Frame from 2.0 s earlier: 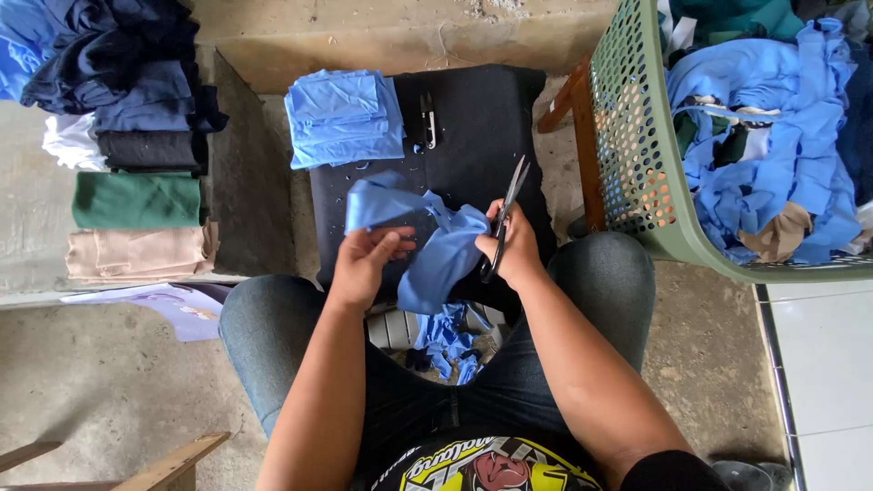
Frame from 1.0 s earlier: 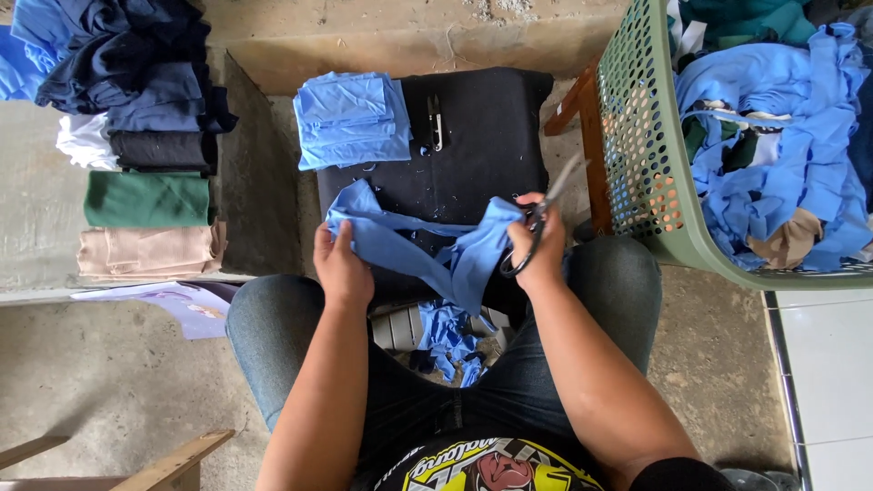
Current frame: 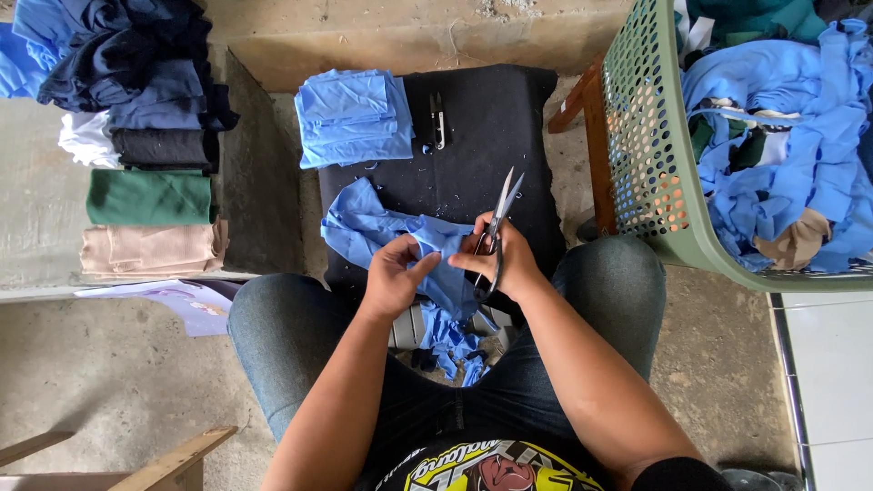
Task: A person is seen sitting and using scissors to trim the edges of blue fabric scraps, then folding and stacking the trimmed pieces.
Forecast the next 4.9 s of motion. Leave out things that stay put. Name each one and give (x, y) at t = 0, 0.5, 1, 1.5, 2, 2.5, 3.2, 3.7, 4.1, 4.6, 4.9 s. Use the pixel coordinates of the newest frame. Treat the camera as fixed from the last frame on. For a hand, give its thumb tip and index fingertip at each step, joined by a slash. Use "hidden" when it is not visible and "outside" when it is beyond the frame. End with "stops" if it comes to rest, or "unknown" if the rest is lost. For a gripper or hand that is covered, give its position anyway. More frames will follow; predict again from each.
black-handled scissors: (496, 222) (512, 216) (506, 217) (480, 237) (488, 228) (521, 219) (526, 217) (511, 219) (481, 236) (468, 245) (478, 237)
light blue fabric scrap: (402, 240) (409, 240) (399, 235) (391, 237) (395, 233) (395, 234) (399, 235) (390, 235) (386, 233) (396, 235) (395, 233)
left hand: (438, 255)/(424, 258) (383, 228)/(385, 234) (435, 247)/(442, 242) (438, 271)/(427, 218) (432, 257)/(419, 250) (439, 243)/(439, 246) (440, 246)/(424, 242) (402, 258)/(390, 248) (431, 236)/(397, 236) (413, 253)/(398, 208) (394, 255)/(407, 228)
right hand: (452, 259)/(474, 232) (482, 242)/(493, 221) (461, 238)/(487, 222) (448, 277)/(458, 248) (467, 258)/(471, 233) (476, 236)/(495, 206) (484, 227)/(501, 203) (477, 239)/(487, 212) (432, 270)/(449, 240) (441, 278)/(451, 250) (448, 265)/(457, 241)

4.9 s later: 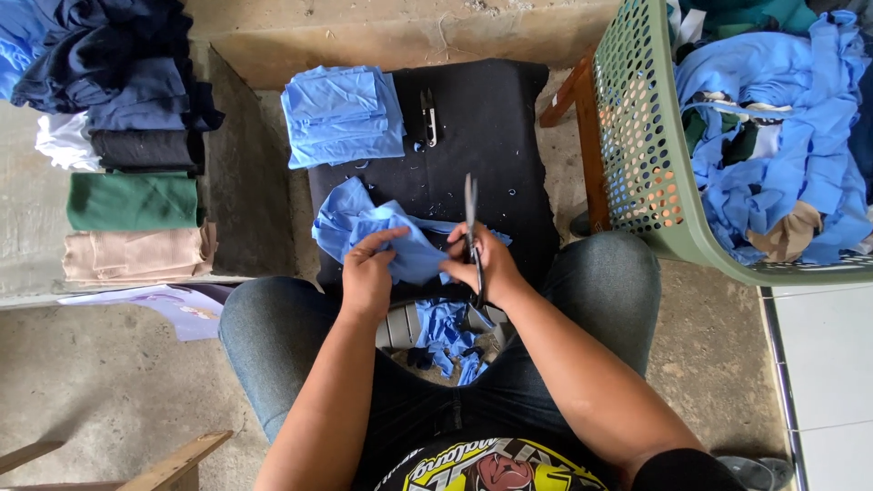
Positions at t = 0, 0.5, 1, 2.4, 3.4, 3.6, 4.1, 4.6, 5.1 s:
black-handled scissors: (472, 237) (491, 222) (487, 226) (483, 228) (484, 228) (480, 231) (477, 233) (492, 220) (499, 224)
left hand: (386, 257)/(399, 230) (431, 243)/(393, 250) (424, 241)/(410, 237) (413, 270)/(403, 265) (437, 271)/(452, 264) (446, 268)/(452, 256) (456, 274)/(456, 254) (436, 270)/(429, 228) (405, 267)/(398, 236)
right hand: (442, 266)/(450, 241) (458, 244)/(467, 220) (459, 245)/(466, 217) (459, 252)/(458, 221) (462, 252)/(460, 217) (461, 257)/(456, 215) (474, 262)/(453, 212) (470, 248)/(468, 203) (468, 232)/(494, 215)

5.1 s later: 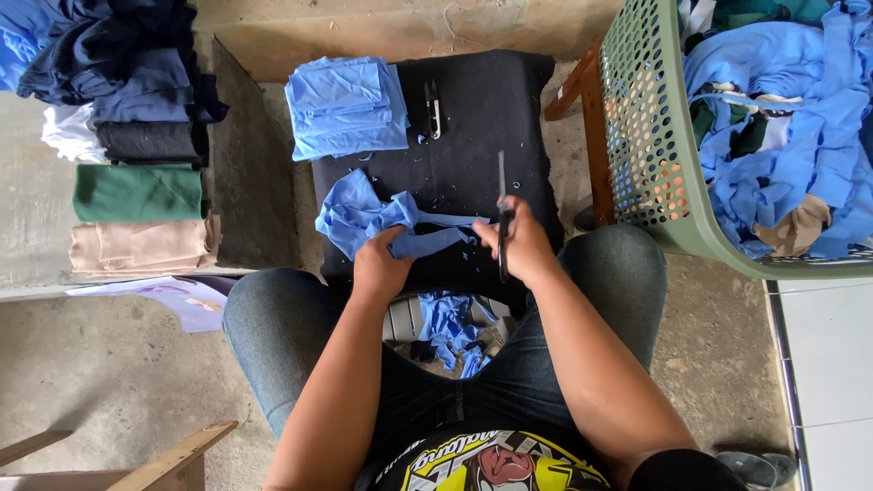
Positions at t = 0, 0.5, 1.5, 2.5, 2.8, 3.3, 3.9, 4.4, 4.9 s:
black-handled scissors: (503, 215) (452, 281) (441, 282) (445, 277) stops
left hand: (408, 258)/(402, 227) (404, 238)/(387, 200) (412, 238)/(396, 197) (419, 246)/(407, 210) (417, 244)/(408, 211) (419, 249)/(407, 215) (421, 250)/(409, 212) (419, 246)/(405, 204) (416, 246)/(402, 204)
right hand: (472, 223)/(499, 206) (448, 286)/(438, 299) (429, 309)/(420, 275) (424, 304)/(427, 267) (421, 303)/(427, 268) (423, 295)/(427, 270) (427, 295)/(429, 275) (424, 289)/(430, 275) (426, 286)/(429, 284)

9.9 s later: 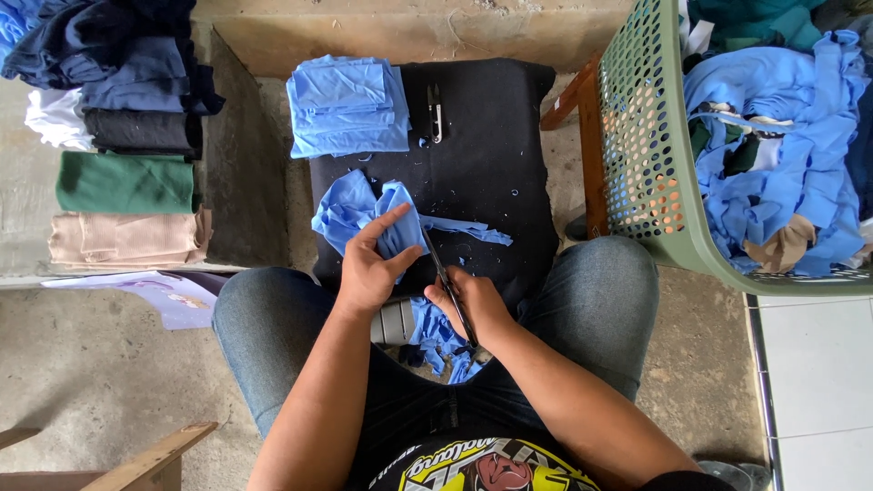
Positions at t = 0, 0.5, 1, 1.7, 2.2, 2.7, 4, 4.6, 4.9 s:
black-handled scissors: (442, 276) (442, 276) (443, 275) (442, 279) (440, 285) (442, 277) (442, 275) (452, 273) (490, 251)
left hand: (418, 251)/(407, 205) (418, 251)/(408, 204) (418, 252)/(407, 205) (417, 256)/(404, 209) (414, 254)/(399, 204) (422, 260)/(405, 210) (419, 257)/(405, 208) (412, 251)/(400, 202) (436, 268)/(441, 229)
right hand: (423, 289)/(438, 294) (424, 291)/(439, 294) (422, 288)/(440, 295) (428, 296)/(430, 296) (434, 298)/(430, 308) (438, 291)/(431, 299) (428, 290)/(433, 294) (426, 292)/(436, 281) (452, 271)/(469, 250)

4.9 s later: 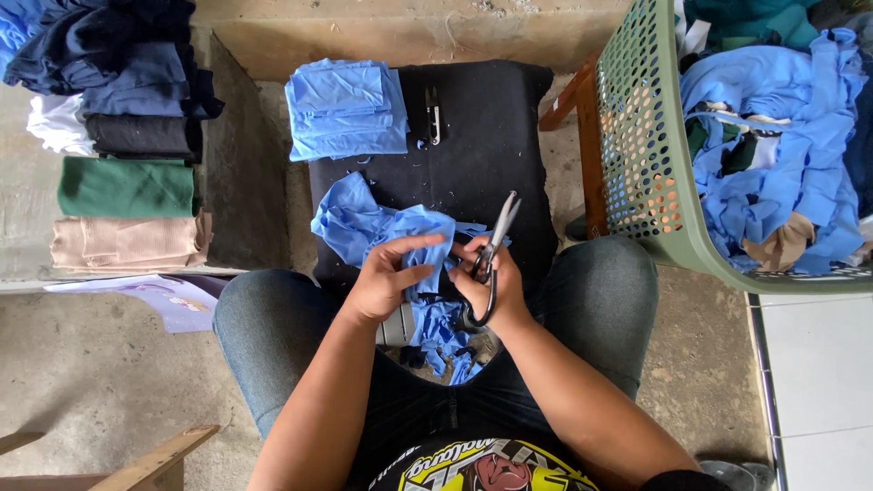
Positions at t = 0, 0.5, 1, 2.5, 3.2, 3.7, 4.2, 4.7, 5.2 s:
black-handled scissors: (488, 252) (485, 256) (488, 253) (448, 263) (451, 262) (449, 262) (449, 262) (445, 271) (447, 275)
left hand: (434, 269)/(439, 230) (429, 270)/(437, 233) (428, 272)/(438, 235) (435, 248)/(423, 230) (435, 251)/(425, 237) (436, 249)/(426, 234) (435, 247)/(425, 231) (425, 244)/(413, 225) (430, 254)/(423, 228)
right hand: (451, 272)/(467, 251) (443, 276)/(460, 256) (456, 275)/(463, 253) (426, 289)/(451, 260) (444, 285)/(457, 255) (447, 285)/(456, 259) (449, 285)/(457, 260) (421, 286)/(439, 270) (423, 286)/(437, 282)

